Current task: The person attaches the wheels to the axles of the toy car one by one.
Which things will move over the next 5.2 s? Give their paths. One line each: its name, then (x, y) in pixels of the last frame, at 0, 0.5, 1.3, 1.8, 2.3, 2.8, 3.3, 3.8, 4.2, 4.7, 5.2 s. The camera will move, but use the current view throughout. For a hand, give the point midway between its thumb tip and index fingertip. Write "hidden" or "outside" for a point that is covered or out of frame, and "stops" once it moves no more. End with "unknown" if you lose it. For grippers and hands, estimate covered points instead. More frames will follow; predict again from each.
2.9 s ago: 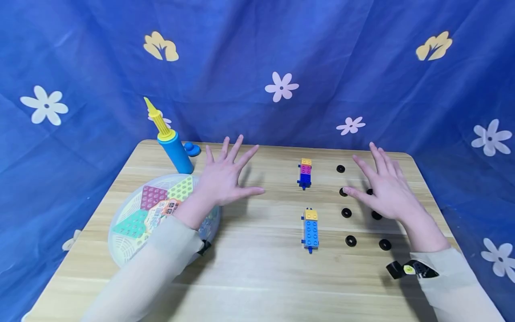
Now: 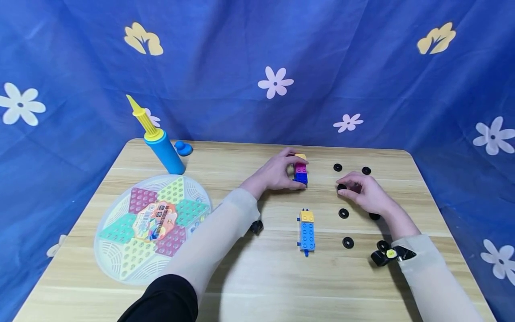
yellow, pink and dark blue block car: (301, 171) (302, 172) (297, 172) (288, 176) (284, 183) (283, 188) (283, 188) (285, 192) (285, 191) (287, 192) (290, 195)
black toy wheel: (341, 188) (342, 185) (338, 179) (324, 186) (308, 198) (300, 203) (298, 205) (298, 208) (298, 207) (298, 209) (301, 212)
left hand: (294, 174) (294, 171) (288, 175) (279, 182) (274, 191) (273, 196) (272, 197) (274, 200) (275, 199) (277, 202) (279, 204)
right hand: (326, 188) (326, 186) (322, 182) (312, 188) (297, 199) (288, 206) (287, 206) (285, 209) (284, 210) (283, 211) (286, 208)

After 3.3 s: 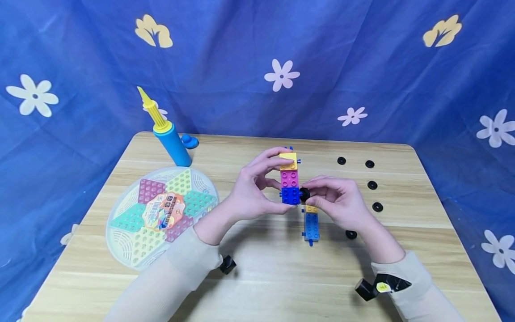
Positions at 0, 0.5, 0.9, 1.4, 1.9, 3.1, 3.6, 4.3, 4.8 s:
yellow, pink and dark blue block car: (290, 178) (292, 182) (292, 181) (293, 182) (296, 185) (298, 185) (301, 180) (297, 178) (291, 180)
left hand: (279, 187) (280, 190) (282, 189) (283, 192) (286, 193) (290, 191) (288, 173) (289, 169) (283, 171)

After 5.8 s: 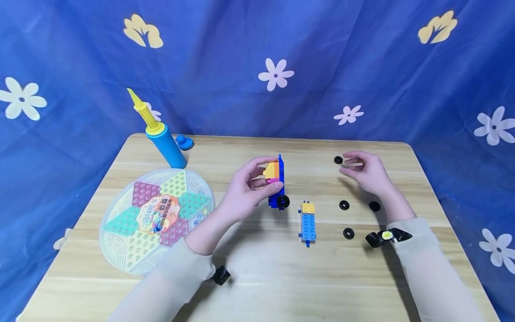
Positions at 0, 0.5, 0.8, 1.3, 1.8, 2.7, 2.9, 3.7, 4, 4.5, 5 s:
yellow, pink and dark blue block car: (275, 182) (275, 182) (275, 183) (279, 186) (283, 187) (288, 188) (289, 188) (290, 190) stops
black toy wheel: (283, 202) (282, 202) (283, 203) (286, 206) (288, 207) (293, 209) (295, 209) stops
black toy wheel: (338, 160) (338, 159) (338, 157) (342, 156) (327, 165) (307, 176) (303, 179) (298, 176) (299, 179) stops
left hand: (266, 173) (265, 173) (266, 174) (270, 177) (274, 178) (280, 180) (282, 181) stops
right hand: (329, 162) (324, 158) (325, 157) (327, 156) (311, 166) (291, 178) (287, 180) (284, 181) stops

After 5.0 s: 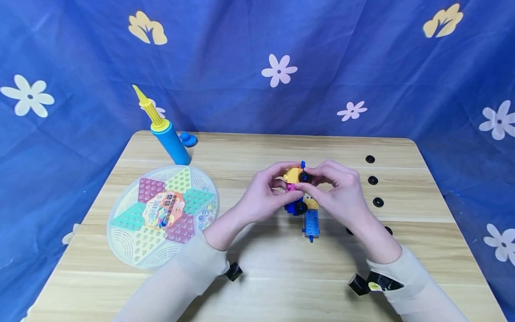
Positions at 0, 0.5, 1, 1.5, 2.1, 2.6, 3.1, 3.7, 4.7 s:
yellow, pink and dark blue block car: (295, 189) (293, 188) (289, 186) (287, 189) (291, 184) (296, 175) (294, 176) (287, 175) (279, 180)
black toy wheel: (301, 207) (295, 208) (285, 204) hidden hidden hidden hidden hidden (285, 165)
black toy wheel: (305, 178) (304, 182) hidden hidden hidden hidden hidden hidden (289, 191)
left hand: (288, 180) (283, 179) (282, 186) (277, 190) (274, 182) (271, 168) (275, 164) (269, 162) (265, 166)
right hand: (287, 181) (289, 185) (289, 184) (279, 192) (288, 191) (293, 188) (287, 193) (289, 196) (361, 177)

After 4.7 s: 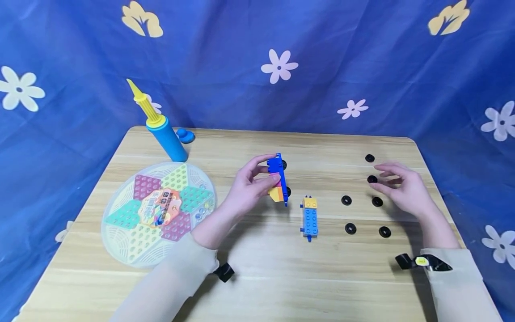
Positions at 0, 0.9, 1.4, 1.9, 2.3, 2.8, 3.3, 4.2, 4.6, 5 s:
yellow, pink and dark blue block car: (278, 180) (279, 182) (285, 180) (295, 177) (297, 176) (296, 179) stops
black toy wheel: (284, 165) (287, 167) (294, 163) (303, 161) stops
black toy wheel: (288, 191) (289, 194) (295, 192) (305, 191) hidden hidden hidden hidden hidden hidden
black toy wheel: (372, 179) (365, 170) (341, 179) (320, 195) (310, 202) (306, 201) (305, 202) (304, 199) stops
left hand: (264, 166) (267, 171) (274, 168) (283, 165) stops
right hand: (360, 177) (350, 169) (324, 180) (301, 194) (291, 201) (288, 202) (285, 202) (282, 202) (282, 199) (290, 197)

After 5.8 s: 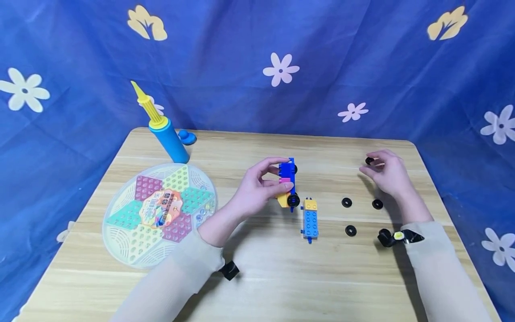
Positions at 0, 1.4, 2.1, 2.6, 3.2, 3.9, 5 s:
yellow, pink and dark blue block car: (286, 183) (290, 187) (294, 190) (296, 190) (299, 191) (298, 192) (294, 191)
black toy wheel: (295, 169) (298, 173) (303, 176) (306, 176) hidden hidden hidden
black toy wheel: (293, 200) (295, 205) (299, 208) (302, 209) (304, 209) (304, 212) (287, 212)
black toy wheel: (369, 161) (357, 161) (333, 173) (318, 178) (309, 179) (307, 182) hidden
left hand: (276, 173) (280, 177) (284, 179) (287, 180) (290, 182) (290, 183) (285, 193)
right hand: (352, 161) (342, 159) (315, 171) (300, 180) (291, 181) (289, 183) (285, 188)

